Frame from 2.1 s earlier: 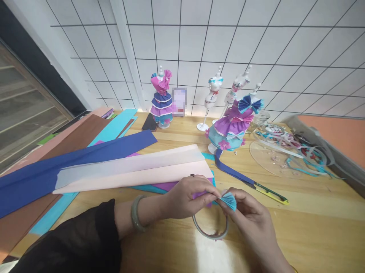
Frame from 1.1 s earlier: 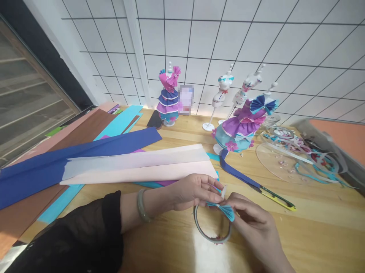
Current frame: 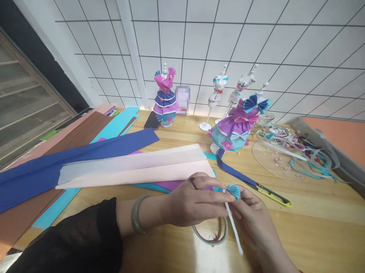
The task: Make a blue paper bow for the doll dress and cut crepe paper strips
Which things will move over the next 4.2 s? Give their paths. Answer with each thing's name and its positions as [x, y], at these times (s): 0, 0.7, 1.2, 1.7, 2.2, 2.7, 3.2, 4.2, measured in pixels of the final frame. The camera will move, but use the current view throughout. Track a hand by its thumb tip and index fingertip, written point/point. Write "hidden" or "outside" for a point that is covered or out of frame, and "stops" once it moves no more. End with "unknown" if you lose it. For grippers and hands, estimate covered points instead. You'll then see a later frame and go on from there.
blue pleated paper bow: [229, 191] [225, 190] [224, 189] [221, 185] [219, 184] [222, 184] [222, 186] [222, 192]
roll of thin double-sided tape: [210, 223] [202, 232] [201, 236] [202, 232] [202, 229] stops
left hand: [220, 210]/[229, 217] [212, 198]/[219, 199] [210, 200]/[218, 201] [210, 191]/[215, 191] [213, 189]/[219, 190] [215, 190]/[219, 189] [216, 190]/[219, 190] [207, 172]/[212, 184]
right hand: [228, 194]/[228, 194] [221, 191]/[223, 202] [220, 192]/[226, 204] [220, 191]/[218, 194] [220, 191]/[217, 191] [219, 190]/[214, 188] [220, 190]/[216, 188] [222, 194]/[220, 193]

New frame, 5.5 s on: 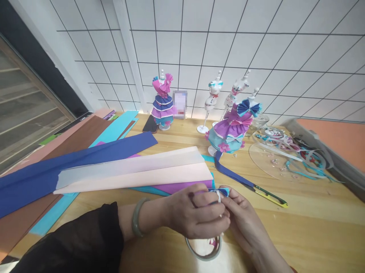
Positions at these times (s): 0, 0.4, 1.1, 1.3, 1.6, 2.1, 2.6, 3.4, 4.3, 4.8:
blue pleated paper bow: [221, 193] [218, 192] [217, 187] [216, 188] [216, 187] [216, 187] [215, 186] [217, 193] [215, 188] [211, 184]
roll of thin double-sided tape: [203, 235] [202, 235] [201, 234] [204, 230] [205, 230] [206, 229] [206, 230] [211, 219] stops
yellow and black thread snips: [268, 196] [268, 196] [268, 196] [268, 196] [268, 196] [268, 196] [268, 196] [268, 196] [268, 196] [260, 192]
left hand: [214, 222]/[222, 231] [211, 195]/[217, 191] [211, 192]/[212, 193] [211, 192]/[212, 194] [211, 192]/[210, 194] [217, 193]/[211, 193] [215, 192]/[209, 191] [220, 200]/[211, 197] [217, 195]/[209, 193] [211, 190]/[206, 188]
right hand: [219, 194]/[217, 193] [217, 193]/[217, 193] [216, 193]/[214, 196] [214, 194]/[215, 202] [213, 195]/[213, 200] [214, 194]/[214, 196] [214, 196]/[215, 185] [230, 189]/[231, 180] [227, 219]/[213, 206] [256, 202]/[250, 199]

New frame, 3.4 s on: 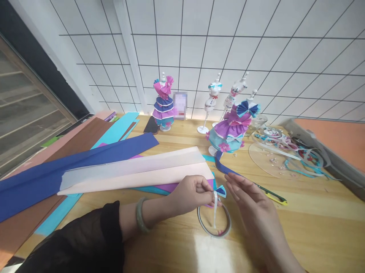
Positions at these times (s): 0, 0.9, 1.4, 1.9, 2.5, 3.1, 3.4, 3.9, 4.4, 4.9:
blue pleated paper bow: [219, 190] [217, 186] [213, 182] [216, 186] [222, 197] [224, 202] [222, 197] [221, 195] [223, 201] [223, 206]
yellow and black thread snips: [270, 195] [270, 195] [260, 190] [283, 215] [235, 207] [233, 205] [235, 208] [264, 218] [284, 225] [284, 225]
left hand: [222, 198]/[213, 194] [218, 192]/[211, 191] [213, 188]/[208, 186] [218, 190]/[210, 188] [222, 198]/[216, 197] [226, 203]/[217, 201] [223, 201]/[217, 200] [223, 199]/[215, 196] [224, 204]/[218, 202] [225, 205]/[219, 204]
right hand: [232, 187]/[232, 178] [228, 215]/[215, 204] [256, 199]/[250, 197] [291, 222]/[277, 212] [240, 212]/[237, 216] [236, 211]/[240, 220] [238, 214]/[236, 217] [263, 222]/[257, 211] [224, 209]/[219, 193] [226, 211]/[219, 202]

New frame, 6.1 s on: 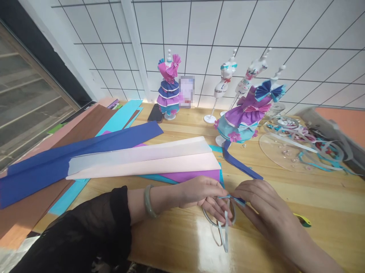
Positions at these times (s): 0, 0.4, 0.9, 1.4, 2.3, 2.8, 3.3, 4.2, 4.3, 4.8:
blue pleated paper bow: [233, 199] [231, 190] [232, 182] [223, 177] [216, 164] [213, 168] [223, 180] [226, 174] [226, 174] [222, 179]
roll of thin double-sided tape: [218, 207] [218, 207] [218, 207] [218, 207] [229, 223] [302, 232] [313, 227] [337, 215] stops
left hand: [232, 194]/[229, 202] [234, 190]/[227, 194] [234, 188]/[225, 188] [234, 187]/[225, 188] [220, 166]/[214, 171] [219, 168]/[213, 172] [231, 181]/[221, 184] [226, 177]/[224, 174] [225, 176]/[225, 173] [223, 173]/[220, 173]
right hand: [238, 204]/[230, 196] [241, 202]/[230, 185] [244, 188]/[237, 166] [229, 178]/[224, 162] [238, 205]/[241, 213] [314, 225]/[321, 232] unknown

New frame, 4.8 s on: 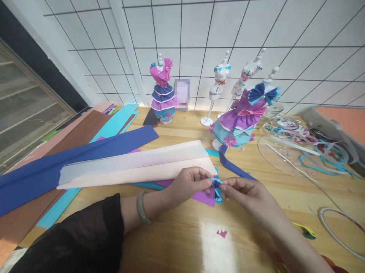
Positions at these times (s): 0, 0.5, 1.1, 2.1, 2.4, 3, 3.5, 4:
blue pleated paper bow: [217, 188] [215, 186] [216, 185] [212, 177] [213, 178] [215, 179] [215, 177] [216, 181]
left hand: [218, 183]/[215, 182] [216, 183]/[214, 177] [215, 182]/[211, 175] [214, 183]/[206, 170] [215, 185]/[207, 173] [216, 186]/[210, 176] [216, 187]/[210, 177] [217, 190]/[214, 180]
right hand: [220, 187]/[219, 192] [221, 183]/[216, 180] [223, 179]/[222, 184] [216, 185]/[218, 191] [221, 180]/[221, 186] [220, 182]/[221, 187] [220, 182]/[218, 179] [223, 180]/[222, 172]

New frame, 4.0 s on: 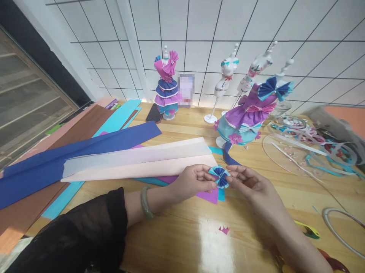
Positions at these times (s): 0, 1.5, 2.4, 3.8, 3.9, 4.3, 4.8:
left hand: [221, 187]/[217, 177] [221, 186]/[213, 160] [216, 174]/[216, 178] [218, 181]/[215, 182] [218, 181]/[215, 182] [220, 183]/[218, 182] [221, 182]/[218, 180]
right hand: [228, 177]/[226, 170] [224, 176]/[224, 168] [221, 180]/[220, 170] [219, 182]/[218, 171] [220, 181]/[218, 171] [223, 177]/[220, 169] [222, 180]/[222, 168]

